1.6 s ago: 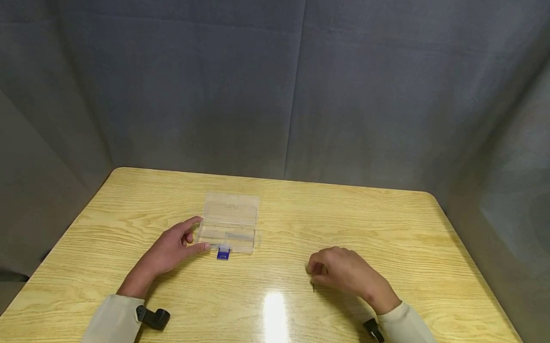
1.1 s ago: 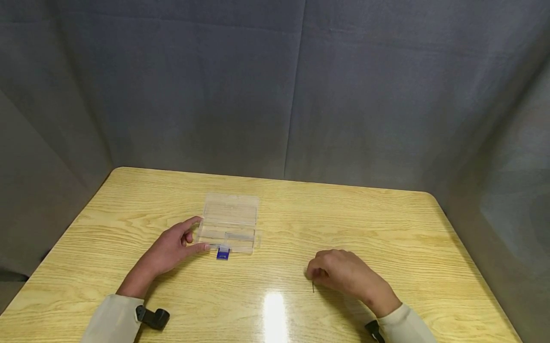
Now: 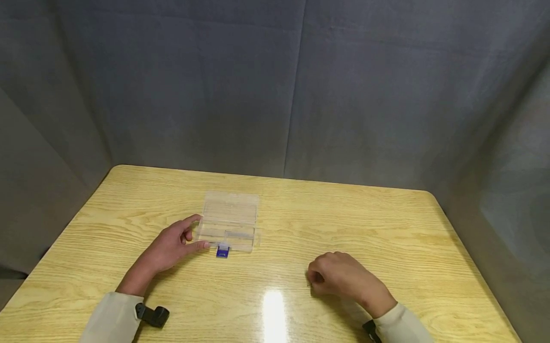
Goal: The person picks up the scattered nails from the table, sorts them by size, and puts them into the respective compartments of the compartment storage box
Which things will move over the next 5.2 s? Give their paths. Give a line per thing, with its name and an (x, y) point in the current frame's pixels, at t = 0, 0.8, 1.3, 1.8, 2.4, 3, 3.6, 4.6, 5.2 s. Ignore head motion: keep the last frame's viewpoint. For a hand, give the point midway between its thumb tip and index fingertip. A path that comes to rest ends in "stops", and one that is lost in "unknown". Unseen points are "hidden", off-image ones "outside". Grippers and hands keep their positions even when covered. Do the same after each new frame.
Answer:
right hand: (318, 278) (319, 276) (315, 273) (306, 267) (290, 252) (277, 239) (260, 234) (245, 232) (274, 236)

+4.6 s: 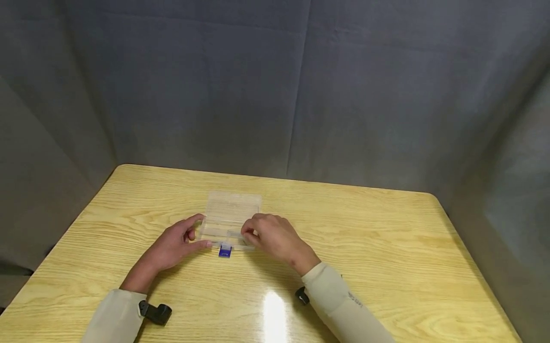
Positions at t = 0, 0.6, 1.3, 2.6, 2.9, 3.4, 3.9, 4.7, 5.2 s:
right hand: (248, 232) (276, 236) (324, 257) (338, 271) stops

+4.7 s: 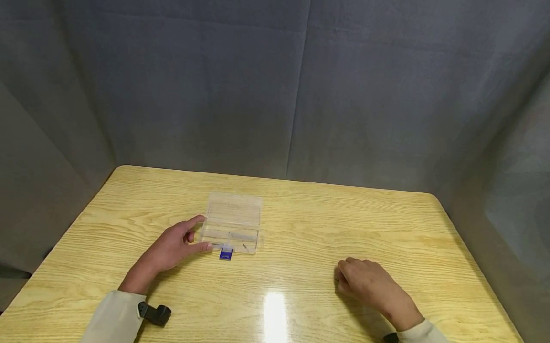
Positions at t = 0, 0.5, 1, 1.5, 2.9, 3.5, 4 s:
right hand: (340, 274) (338, 272) (323, 267) (308, 260) (263, 240) (255, 238) (252, 236)

